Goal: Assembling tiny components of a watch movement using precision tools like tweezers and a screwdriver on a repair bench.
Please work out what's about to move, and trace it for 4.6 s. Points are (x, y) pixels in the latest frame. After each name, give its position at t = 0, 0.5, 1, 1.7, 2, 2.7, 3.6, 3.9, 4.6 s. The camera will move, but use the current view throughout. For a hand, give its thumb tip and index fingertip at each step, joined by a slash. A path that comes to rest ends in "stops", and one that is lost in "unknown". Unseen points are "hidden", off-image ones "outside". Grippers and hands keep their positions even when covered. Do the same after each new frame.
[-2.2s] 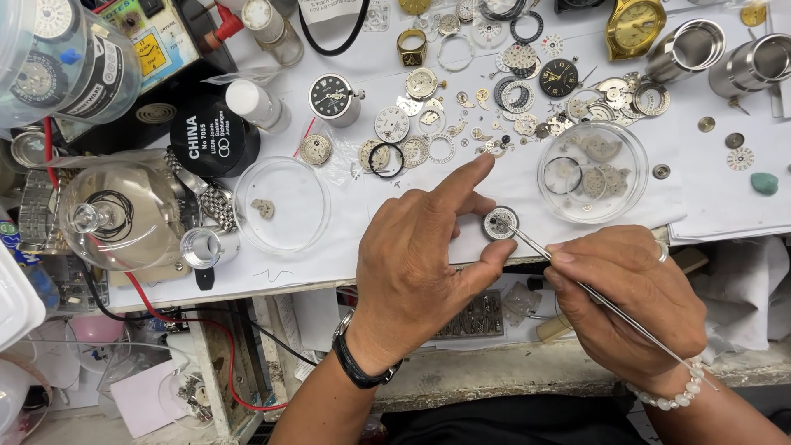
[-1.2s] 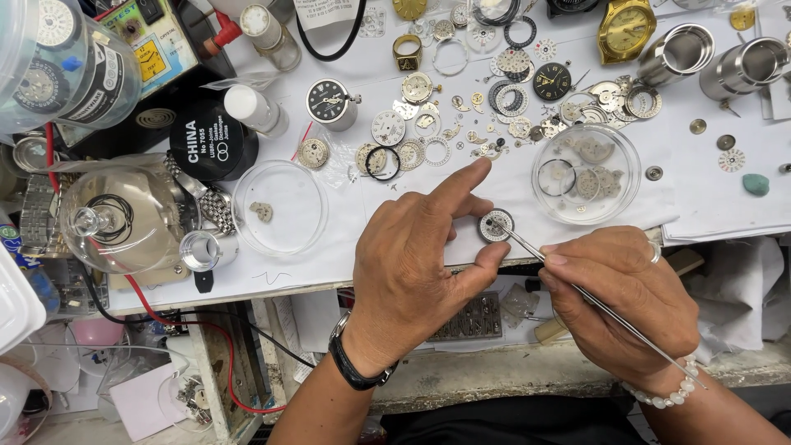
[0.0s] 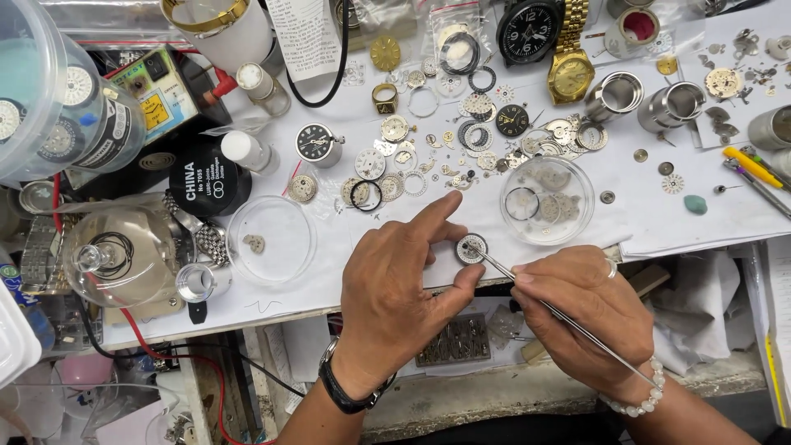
steel tweezers: (570, 323) (573, 323) (585, 324) (605, 303) (603, 299) (599, 302) (680, 250) (676, 292) (576, 322)
right hand: (516, 288)/(524, 278) (523, 289)/(530, 279) (542, 301)/(549, 285) (546, 288)/(559, 271) (542, 285)/(551, 269) (531, 282)/(539, 271) (621, 228)/(642, 218) (618, 268)/(640, 251) (528, 290)/(534, 282)

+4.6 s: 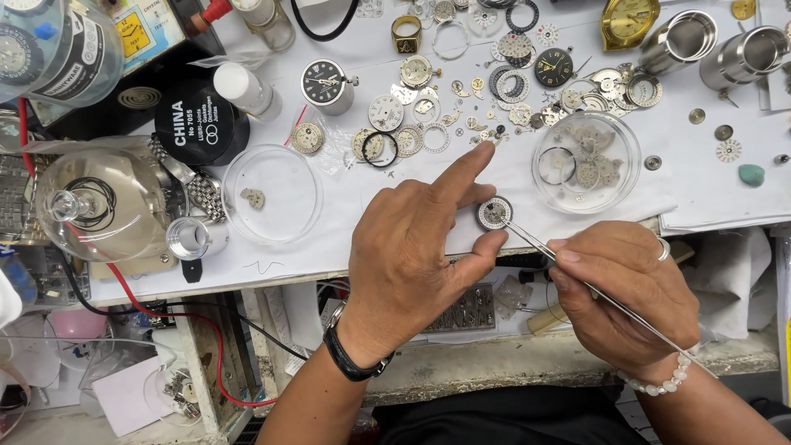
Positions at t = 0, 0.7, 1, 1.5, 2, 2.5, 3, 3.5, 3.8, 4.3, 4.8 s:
steel tweezers: (608, 299) (608, 296) (608, 296) (610, 303) (588, 305) (596, 308) (677, 311) (608, 300) (657, 307) (610, 301) (614, 301)
right hand: (556, 263)/(564, 254) (559, 263)/(567, 254) (559, 262)/(569, 254) (565, 263)/(569, 268) (557, 268)/(550, 269) (561, 273)/(557, 271) (614, 266)/(640, 262) (554, 261)/(566, 257) (588, 256)/(606, 257) (563, 268)/(568, 266) (572, 272)/(571, 266)

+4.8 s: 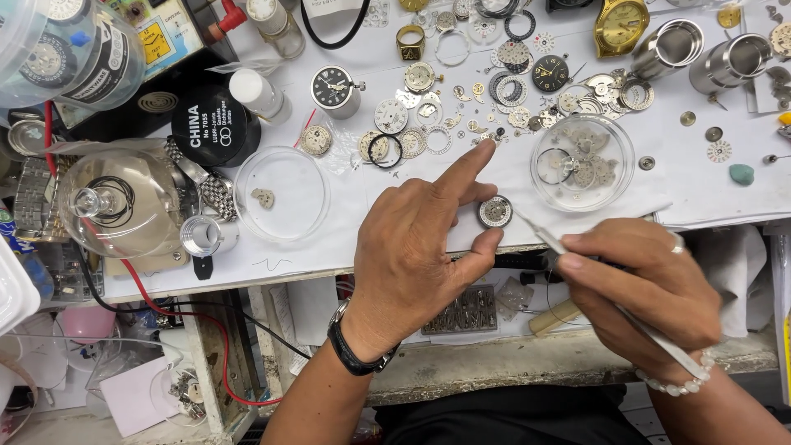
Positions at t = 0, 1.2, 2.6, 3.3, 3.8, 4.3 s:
steel tweezers: (611, 294) (622, 295) (689, 274) (564, 240) (531, 232) (466, 202)
thin white date ring: (494, 211) (498, 212) (523, 216) (448, 136) (437, 138) (383, 119)
left hand: (488, 218)/(481, 153) (505, 220)/(484, 151) (530, 285)/(471, 209) (510, 364)/(457, 303) (505, 354)/(458, 301) (504, 354)/(454, 300)
right hand: (570, 267)/(568, 261) (582, 261)/(584, 258) (615, 245)/(629, 240) (507, 183)/(527, 196) (480, 186)/(501, 198) (415, 160)/(432, 173)

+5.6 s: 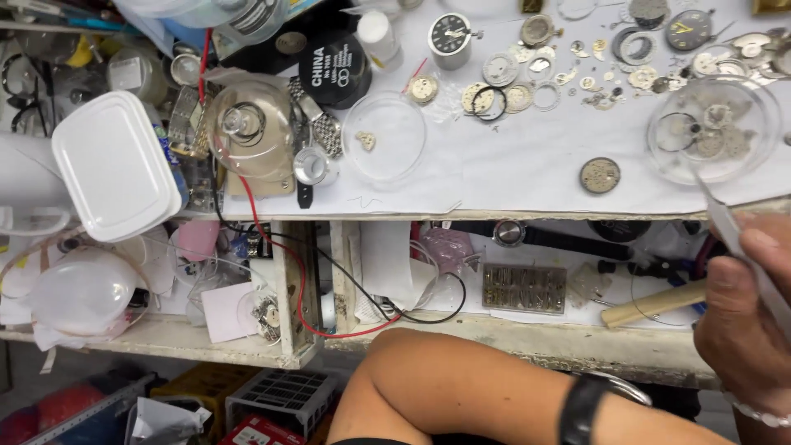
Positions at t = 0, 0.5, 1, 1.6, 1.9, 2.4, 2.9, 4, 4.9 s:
steel tweezers: (745, 253) (746, 279) (682, 261) (680, 260) (677, 257) (680, 256) outside (705, 263) (743, 274)
small round watch movement: (599, 176) (599, 176) (607, 175) (612, 173) (614, 170) stops
right hand: (730, 271)/(752, 238) (700, 245)/(722, 238) (650, 237)/(659, 225) (647, 238)/(648, 225) (655, 237)/(645, 226) (660, 236)/(654, 229) (760, 226)/(783, 210) (666, 226)/(673, 223) (687, 235)/(704, 229)

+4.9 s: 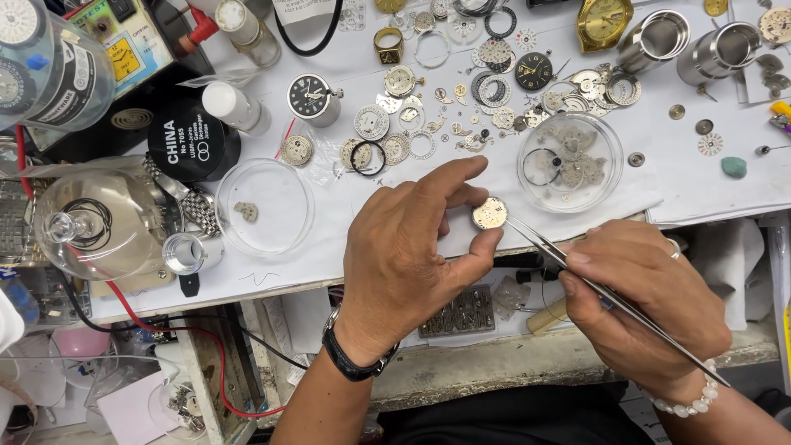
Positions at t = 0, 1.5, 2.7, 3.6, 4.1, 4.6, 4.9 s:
steel tweezers: (615, 300) (600, 296) (599, 297) (598, 296) (597, 295) (607, 298) (600, 296)
right hand: (567, 266)/(578, 261) (557, 256)/(559, 258) (554, 256)/(558, 258) (554, 252)/(557, 257) (552, 256)/(555, 257) (560, 258)/(563, 259) (553, 258)/(557, 257)

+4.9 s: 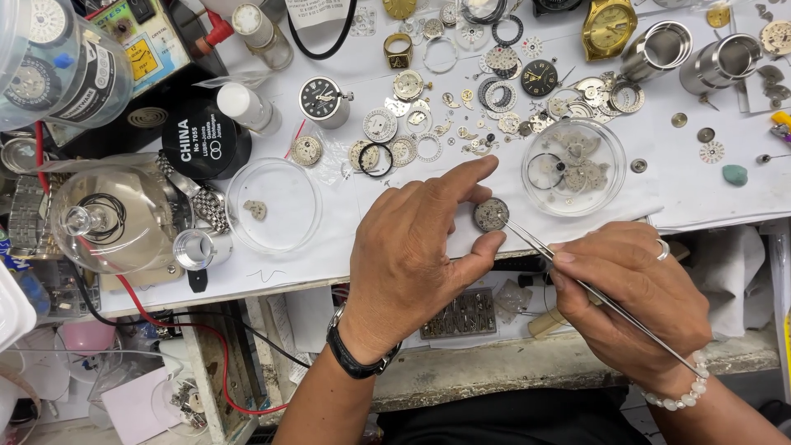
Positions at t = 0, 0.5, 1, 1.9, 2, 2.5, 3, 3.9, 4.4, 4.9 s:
steel tweezers: (602, 298) (606, 299) (676, 277) (591, 298) (592, 297) (598, 299) (655, 291) (599, 303) (594, 302) (601, 304)
right hand: (556, 260)/(560, 259) (558, 256)/(564, 259) (633, 244)/(645, 234) (550, 261)/(559, 260) (551, 262)/(559, 260) (555, 259)/(561, 259) (607, 251)/(612, 247) (557, 264)/(562, 265) stops

